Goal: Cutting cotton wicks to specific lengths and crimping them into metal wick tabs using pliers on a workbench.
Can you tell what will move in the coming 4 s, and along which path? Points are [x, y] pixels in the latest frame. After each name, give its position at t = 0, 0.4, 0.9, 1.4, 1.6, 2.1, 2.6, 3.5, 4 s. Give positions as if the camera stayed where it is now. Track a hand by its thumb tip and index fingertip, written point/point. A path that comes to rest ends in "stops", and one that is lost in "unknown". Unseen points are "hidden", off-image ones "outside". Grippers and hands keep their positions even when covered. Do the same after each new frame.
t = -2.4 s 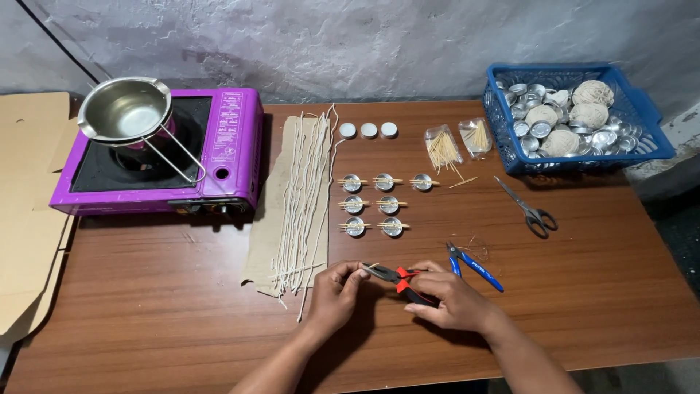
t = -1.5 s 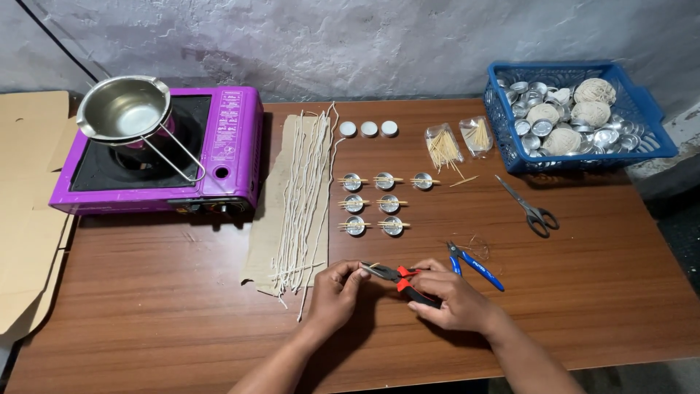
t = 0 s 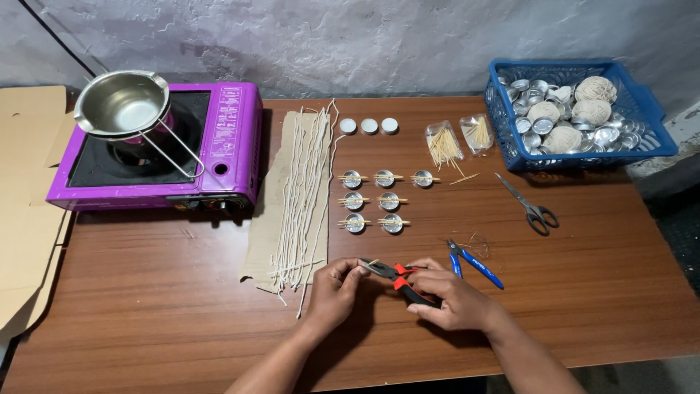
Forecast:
red and black needle-nose pliers: [399, 276] [399, 277] [400, 273] [402, 286] stops
short wick with metal tab: [370, 264] [371, 263] [370, 260] [371, 282] [372, 288] stops
left hand: [362, 268]/[369, 270] [364, 269]/[370, 271] [366, 265]/[368, 269] [367, 293]/[364, 293] [364, 296]/[369, 292] stops
right hand: [408, 311]/[404, 294] [409, 308]/[415, 304] [410, 301]/[421, 302] [414, 321]/[423, 307] [412, 322]/[420, 309] [412, 327]/[417, 312] [412, 332]/[428, 317] [407, 326]/[424, 312] [408, 326]/[420, 311]

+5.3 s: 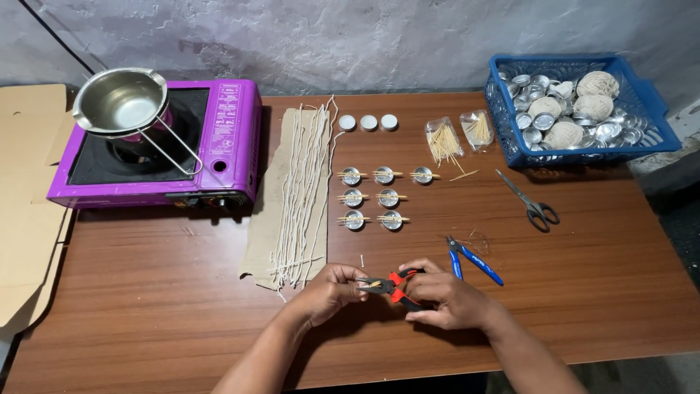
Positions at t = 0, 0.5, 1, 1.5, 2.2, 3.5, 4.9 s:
red and black needle-nose pliers: [396, 287] [396, 287] [395, 285] [395, 286] [396, 287] [395, 287] [402, 327]
short wick with metal tab: [371, 285] [370, 285] [371, 284] [371, 285] [372, 286] [371, 285] [374, 323]
left hand: [365, 295]/[368, 288] [364, 295]/[368, 288] [365, 294]/[367, 288] [367, 295]/[366, 291] [365, 296]/[368, 289] [364, 294]/[366, 286] [369, 329]/[370, 325]
right hand: [403, 321]/[418, 306] [407, 323]/[415, 308] [405, 321]/[416, 305] [407, 327]/[415, 309] [406, 324]/[416, 309] [406, 323]/[410, 307] [414, 368]/[425, 351]

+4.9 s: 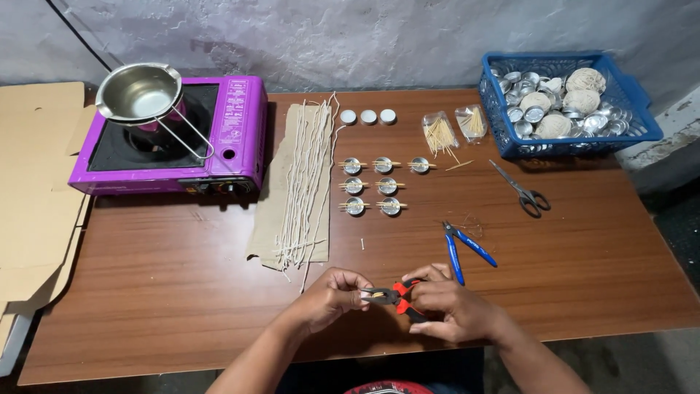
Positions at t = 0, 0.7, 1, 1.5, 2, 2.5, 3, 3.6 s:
short wick with metal tab: [374, 295] [377, 305] [379, 306] [377, 305] [375, 300] [374, 277] [376, 280] [376, 273]
left hand: [369, 302]/[370, 298] [370, 316]/[376, 306] [371, 316]/[378, 308] [369, 314]/[375, 306] [369, 309]/[373, 304] [366, 280]/[368, 284] [368, 282]/[372, 285] [367, 276]/[369, 280]
right hand: [412, 333]/[422, 318] [411, 350]/[417, 334] [411, 353]/[419, 334] [411, 347]/[425, 331] [406, 350]/[420, 334] [393, 341]/[403, 331] [394, 344]/[410, 332] [397, 329]/[408, 322]

